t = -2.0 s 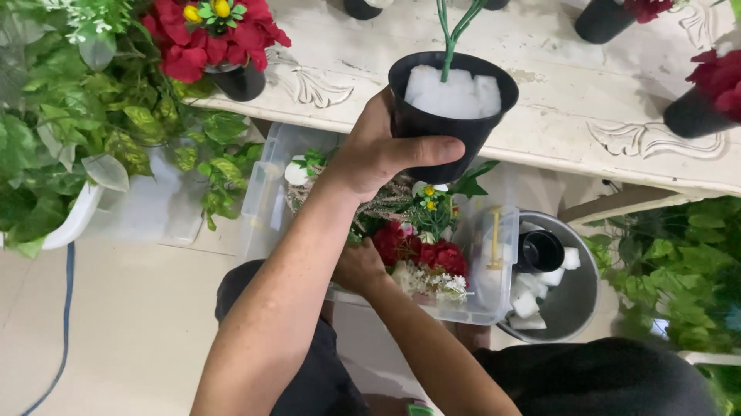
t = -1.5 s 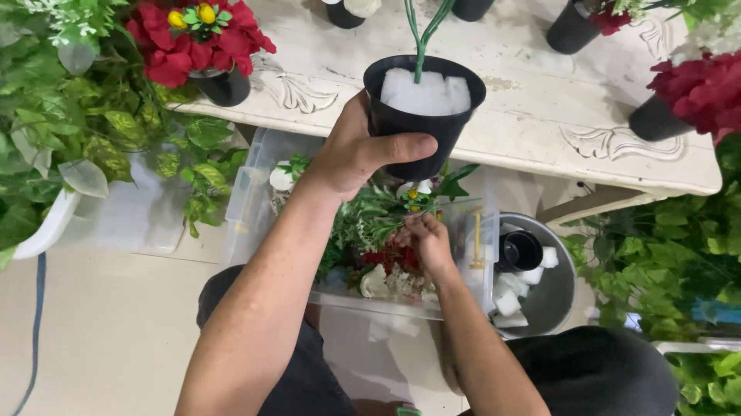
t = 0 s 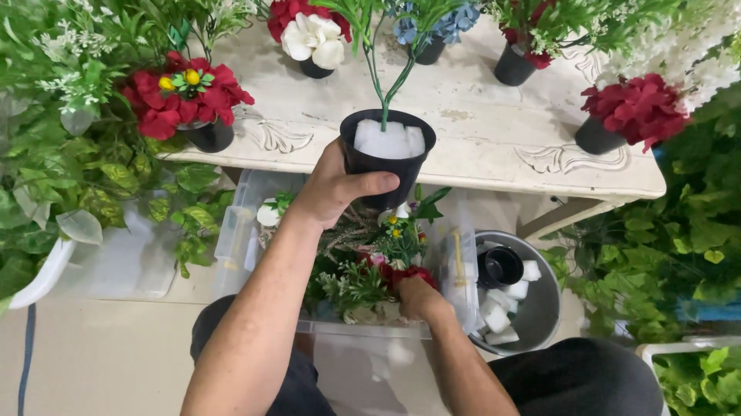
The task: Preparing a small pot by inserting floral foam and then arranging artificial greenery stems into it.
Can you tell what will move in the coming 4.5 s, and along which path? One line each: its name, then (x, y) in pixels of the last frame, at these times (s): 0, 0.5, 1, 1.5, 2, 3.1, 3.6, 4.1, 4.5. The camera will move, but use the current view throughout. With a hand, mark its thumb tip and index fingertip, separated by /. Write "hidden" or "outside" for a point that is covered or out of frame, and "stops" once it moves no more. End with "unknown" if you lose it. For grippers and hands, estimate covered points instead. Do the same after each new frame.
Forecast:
small black pot with white foam and a green stem: (387, 157) (380, 153) (367, 149) (382, 154) (402, 167) (406, 175) (411, 179) (423, 184) (430, 188)
tall greenery stem with white blossoms: (357, 285) (379, 235) (421, 194) (506, 141) (535, 113) (543, 109) (566, 121) (603, 102) (571, 93)
left hand: (405, 185)/(402, 135) (398, 177)/(397, 132) (384, 173)/(384, 118) (399, 179)/(395, 125) (427, 200)/(419, 143) (425, 197)/(417, 151) (434, 208)/(426, 153) (446, 227)/(427, 153) (454, 220)/(430, 156)
right hand: (401, 308)/(401, 302) (403, 272)/(395, 271) (414, 246)/(417, 258) (462, 192)/(456, 185) (481, 195)/(483, 152) (486, 194)/(488, 169) (487, 190)/(491, 169) (510, 185)/(517, 156) (495, 186)/(501, 156)

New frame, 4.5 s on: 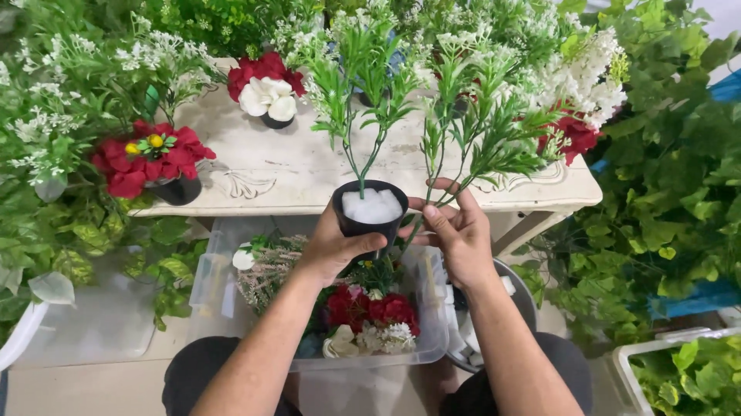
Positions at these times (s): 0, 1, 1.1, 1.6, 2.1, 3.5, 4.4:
small black pot with white foam and a green stem: (370, 216) (385, 225) (385, 226) (381, 223) (379, 232) (394, 236) (408, 247)
tall greenery stem with white blossoms: (477, 125) (460, 123) (462, 119) (507, 119) (503, 117) (595, 113) (556, 112)
left hand: (392, 243)/(370, 188) (410, 246)/(382, 204) (412, 247)/(384, 205) (391, 238)/(383, 195) (388, 252)/(394, 204) (410, 274)/(392, 209) (431, 287)/(408, 223)
right hand: (429, 208)/(432, 182) (426, 206)/(429, 185) (425, 206)/(428, 186) (448, 199)/(454, 176) (446, 199)/(451, 175) (520, 180)/(534, 152) (492, 183)/(501, 153)

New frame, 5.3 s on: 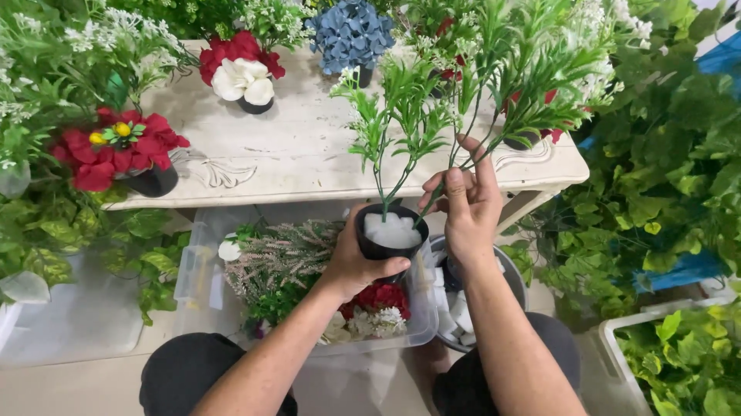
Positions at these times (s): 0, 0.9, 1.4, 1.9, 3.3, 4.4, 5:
small black pot with white foam and a green stem: (391, 236) (386, 235) (391, 239) (387, 237) (376, 224) stops
tall greenery stem with white blossoms: (515, 83) (503, 90) (471, 94) (479, 108) (443, 116) (455, 106) (447, 102)
left hand: (418, 265)/(391, 210) (417, 260)/(385, 210) (421, 261)/(388, 220) (418, 257)/(382, 219) (413, 247)/(374, 205) (415, 255)/(377, 202) (408, 251)/(370, 198)
right hand: (457, 169)/(465, 138) (447, 173)/(447, 157) (427, 175)/(425, 169) (435, 178)/(431, 176) (403, 192)/(400, 193) (419, 186)/(414, 193) (408, 184)/(404, 182)

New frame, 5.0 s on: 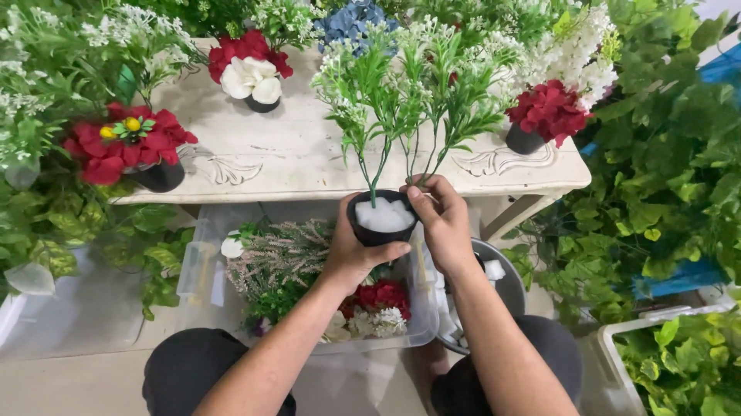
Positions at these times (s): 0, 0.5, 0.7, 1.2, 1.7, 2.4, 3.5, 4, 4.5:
small black pot with white foam and a green stem: (383, 220) (379, 214) (379, 213) (389, 218) (395, 212) (388, 211) (422, 201) stops
tall greenery stem with white blossoms: (454, 104) (458, 97) (459, 95) (466, 120) (474, 117) (463, 122) (501, 120) (503, 120) (509, 118)
spreading greenery stem with white blossoms: hidden hidden hidden hidden hidden hidden (290, 247) (284, 241) (304, 239)
pale pink heather spray: (278, 257) (278, 257) (278, 257) (278, 257) (278, 257) (278, 257) (275, 279) (301, 276) (301, 276)
left hand: (413, 250)/(375, 198) (411, 252)/(373, 187) (406, 242)/(375, 186) (368, 217)/(375, 186) (346, 275)/(338, 271) (325, 294)/(311, 304) (327, 305)/(321, 283) (311, 266)/(305, 259) (273, 260)/(281, 236)
right hand: (414, 185)/(410, 182) (408, 193)/(403, 168) (399, 204)/(388, 173) (410, 209)/(399, 181) (418, 204)/(404, 178) (406, 204)/(398, 176) (442, 199)/(434, 168) stops

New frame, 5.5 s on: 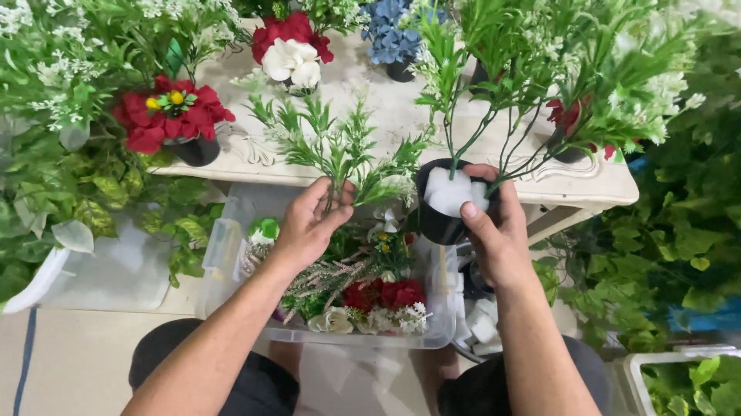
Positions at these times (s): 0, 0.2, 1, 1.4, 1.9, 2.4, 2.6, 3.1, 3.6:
small black pot with white foam and a green stem: (453, 200) (455, 194) (411, 151) (408, 150) (411, 151) (414, 148) (421, 147) (431, 146) (432, 146)
tall greenery stem with white blossoms: (579, 92) (581, 91) (501, 84) (492, 83) (494, 78) (498, 69) (505, 63) (515, 60) (516, 64)
spreading greenery stem with white blossoms: (336, 148) (330, 142) (284, 116) (283, 119) (284, 119) (285, 120) (287, 121) stops
left hand: (348, 211)/(350, 192) (348, 204)/(349, 182) (297, 154)/(315, 148) (299, 156)/(315, 149) (299, 158)/(317, 151) (299, 157)/(317, 151) (301, 156)/(319, 152) (302, 159)/(320, 154) (310, 161)/(321, 157)
right hand: (458, 206)/(464, 168) (453, 207)/(464, 171) (395, 176)/(432, 128) (388, 178)/(427, 124) (394, 174)/(428, 123) (393, 169)/(431, 120) (402, 166)/(443, 114) (416, 165)/(463, 106) (415, 168)/(458, 115)

